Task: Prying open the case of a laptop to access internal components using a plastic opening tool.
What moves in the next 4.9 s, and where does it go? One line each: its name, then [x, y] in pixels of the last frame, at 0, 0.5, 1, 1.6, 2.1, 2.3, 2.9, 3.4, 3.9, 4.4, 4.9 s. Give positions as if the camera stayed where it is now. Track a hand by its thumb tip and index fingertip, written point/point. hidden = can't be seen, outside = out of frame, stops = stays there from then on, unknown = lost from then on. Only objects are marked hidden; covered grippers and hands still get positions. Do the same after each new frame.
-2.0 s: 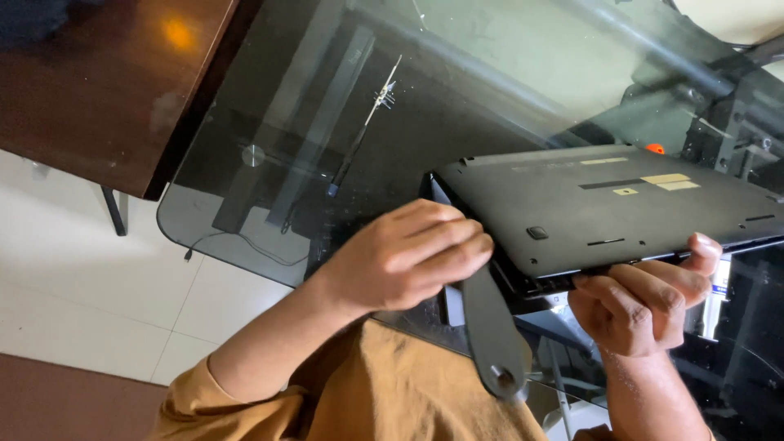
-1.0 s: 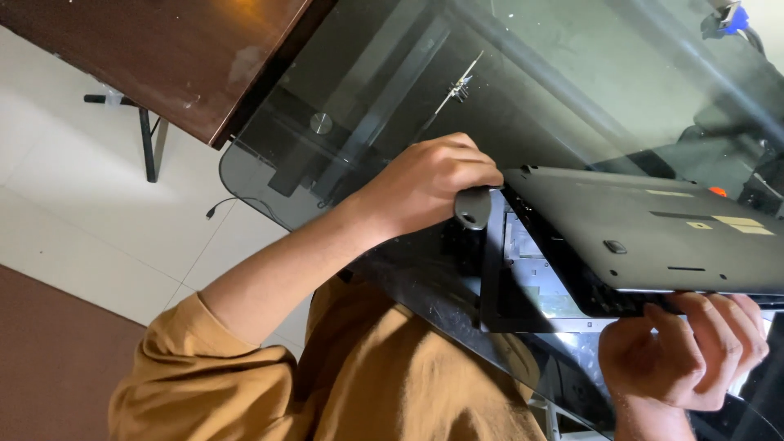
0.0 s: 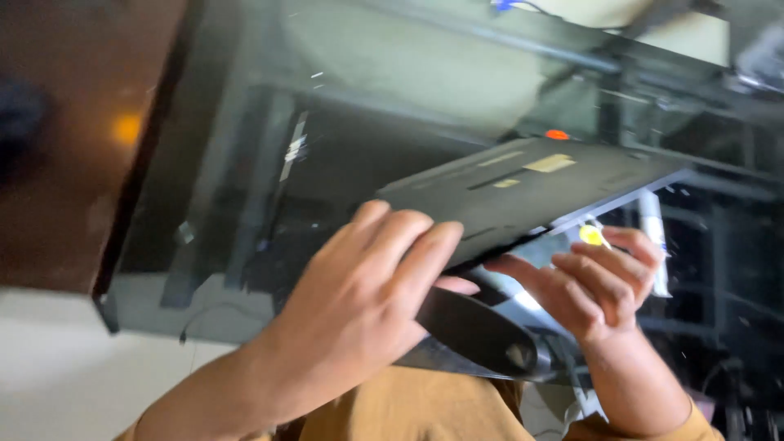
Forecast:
black plastic pry tool: [472, 328] [461, 294] [394, 141] outside [451, 195] [532, 287] [575, 359] [569, 364] [596, 375] [577, 376] [568, 384]
dark grey laptop: [521, 196] [564, 197] [546, 163] [533, 145] [510, 150] [527, 143] [570, 154] [544, 156] [544, 155] [532, 153] [562, 153]
laptop keyboard and palmrest panel: hidden hidden hidden hidden hidden hidden hidden [500, 147] [502, 148] [487, 165] [530, 170]
left hand: [476, 275]/[446, 253] [476, 269]/[477, 227] [399, 112]/[430, 107] outside [540, 194]/[509, 196] [603, 263]/[559, 259] [580, 275]/[589, 271] [573, 280]/[574, 282] [608, 295]/[597, 295] [585, 298]/[573, 299] [583, 300]/[575, 299]
right hand: [499, 264]/[566, 272] [713, 195]/[660, 143] [648, 242]/[649, 207] [598, 280]/[594, 244] [570, 299]/[573, 290] [559, 299]/[532, 259] [578, 291]/[544, 244] [545, 286]/[530, 258] [546, 274]/[530, 278] [550, 254]/[515, 241] [585, 314]/[624, 269]

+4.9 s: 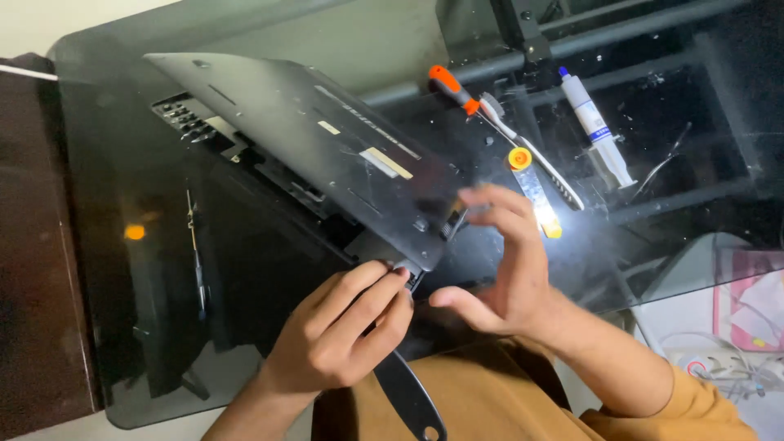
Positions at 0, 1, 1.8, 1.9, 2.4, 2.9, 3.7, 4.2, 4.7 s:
black plastic pry tool: [404, 390] [431, 370] [432, 370] [408, 377] [215, 261] [229, 243] [246, 280] [246, 287] [222, 286]
dark grey laptop: [325, 149] [341, 127] [359, 137] [369, 138] [423, 135] [406, 150] [403, 150] [407, 146] [398, 140]
laptop keyboard and palmrest panel: [282, 190] [299, 192] [303, 199] [308, 204] [381, 209] [393, 204] [408, 216] [404, 219] [396, 216]
left hand: [406, 291]/[404, 290] [419, 280]/[424, 275] [420, 287]/[433, 268] [410, 299]/[415, 268] [230, 214]/[221, 192] [243, 204]/[248, 187] [257, 218]/[256, 209] [253, 228]/[258, 215] [257, 228]/[254, 199]
right hand: [439, 293]/[471, 226] [498, 213]/[460, 155] [511, 207]/[475, 148] [521, 204]/[483, 144] [578, 143]/[537, 115] [579, 146]/[534, 122] [573, 140]/[532, 125] [581, 127]/[542, 116] [579, 111]/[549, 100]

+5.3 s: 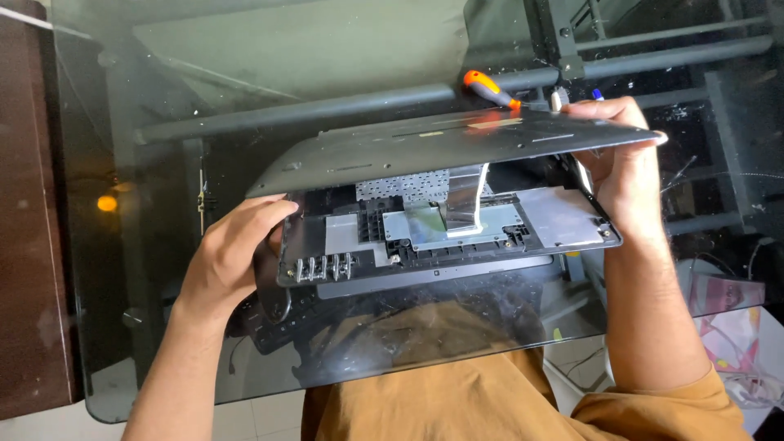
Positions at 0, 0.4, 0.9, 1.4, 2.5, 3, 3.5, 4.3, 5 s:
black plastic pry tool: [270, 282] [253, 294] [260, 308] [271, 315] [282, 312] [288, 297] [278, 298] [267, 297] [260, 298]
dark grey laptop: [453, 145] [446, 130] [446, 144] [444, 154] [429, 150] [407, 152] [415, 147] [403, 155] [401, 155]
laptop keyboard and palmrest panel: [441, 223] [437, 205] [436, 220] [437, 227] [404, 227] [393, 220] [396, 224] [419, 221] [416, 221]
left hand: [284, 234]/[292, 210] [275, 224]/[293, 216] [290, 232]/[299, 225] [294, 238]/[298, 229] [269, 233]/[289, 236] [263, 229]/[285, 237] [270, 233]/[287, 229] [275, 226]/[294, 218] [280, 223]/[295, 217]
right hand: [644, 136]/[578, 118] [648, 125]/[586, 121] [641, 147]/[576, 127] [635, 166]/[584, 130] [546, 161]/[529, 134] [499, 188]/[469, 125] [523, 161]/[482, 132] [510, 159]/[471, 137] [525, 174]/[452, 138]

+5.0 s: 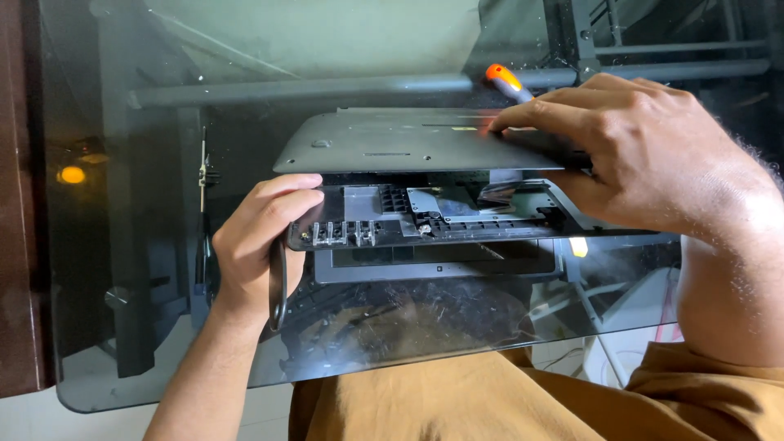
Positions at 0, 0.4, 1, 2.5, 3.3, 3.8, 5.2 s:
dark grey laptop: [435, 141] [435, 141] [439, 143] [471, 141] [480, 136] [480, 137] [480, 143]
left hand: [302, 203]/[321, 197] [310, 203]/[322, 200] [305, 206]/[323, 201] [312, 203]/[324, 200] [300, 204]/[319, 203] [287, 210]/[317, 206] [281, 218]/[314, 210]
right hand: [563, 169]/[492, 126] [552, 174]/[491, 120] [542, 183]/[507, 119] [567, 236]/[531, 186] [531, 298]/[527, 174] [519, 312]/[528, 177] [545, 270]/[534, 171]

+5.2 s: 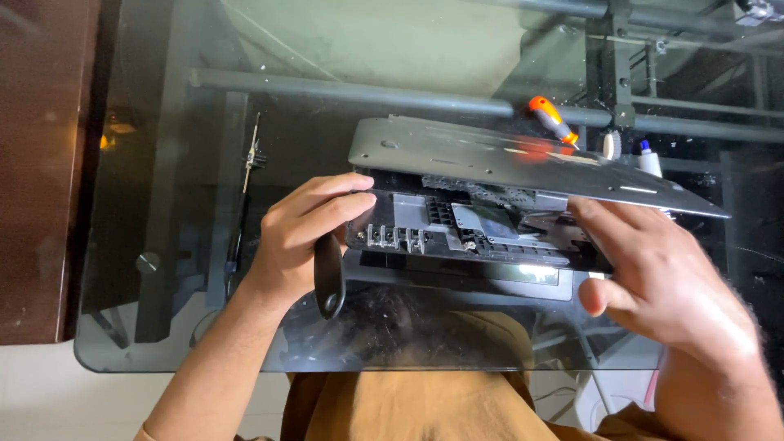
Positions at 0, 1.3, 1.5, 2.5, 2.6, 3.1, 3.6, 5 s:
black plastic pry tool: [328, 274] [321, 374] [310, 390] [345, 426] [345, 426] [338, 428] [320, 401] [296, 398]
laptop keyboard and palmrest panel: [484, 224] [481, 262] [480, 272] [481, 302] [482, 303] [478, 301] [488, 300] [446, 334]
left hand: [331, 209]/[368, 205] [356, 284]/[364, 271] [354, 302]/[361, 291] [366, 333]/[368, 331] [367, 333]/[369, 322] [364, 333]/[366, 315] [343, 310]/[353, 304] [370, 304]/[370, 295]
right hand: [580, 293]/[572, 200] [594, 318]/[574, 298] [555, 412]/[564, 332] [397, 226]/[380, 203] [398, 226]/[381, 203] [404, 220]/[402, 197] [452, 219]/[449, 210] [432, 306]/[445, 296]

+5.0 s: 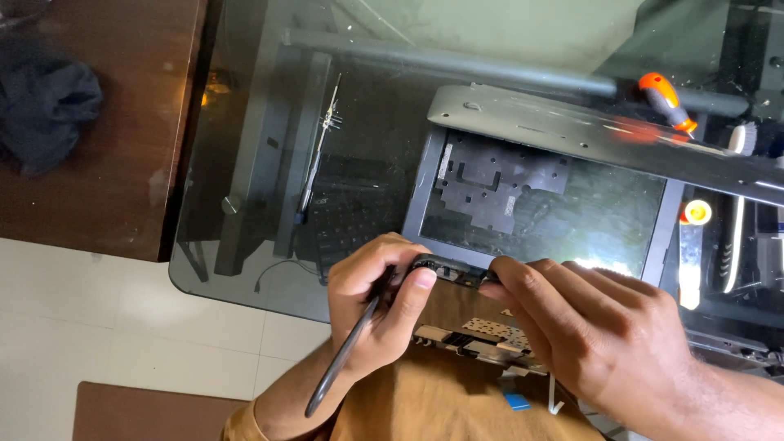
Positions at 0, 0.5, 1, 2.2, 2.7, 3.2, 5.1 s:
black plastic pry tool: [345, 349] [332, 306] [326, 293] [280, 264] [284, 260] [230, 268] [258, 234]
laptop keyboard and palmrest panel: [502, 318] [558, 323] [556, 322] [555, 329] [512, 317] [445, 318] [436, 284]
left hand: [428, 274]/[427, 266] [425, 277]/[449, 246] [425, 284]/[451, 251] [385, 261]/[404, 231] [362, 293]/[358, 285] [303, 299]/[298, 297] [323, 260]/[324, 241]
right hand: [491, 289]/[507, 280] [507, 241]/[507, 229] [504, 219]/[504, 226] [671, 256]/[684, 275] [622, 253]/[624, 258] outside unknown

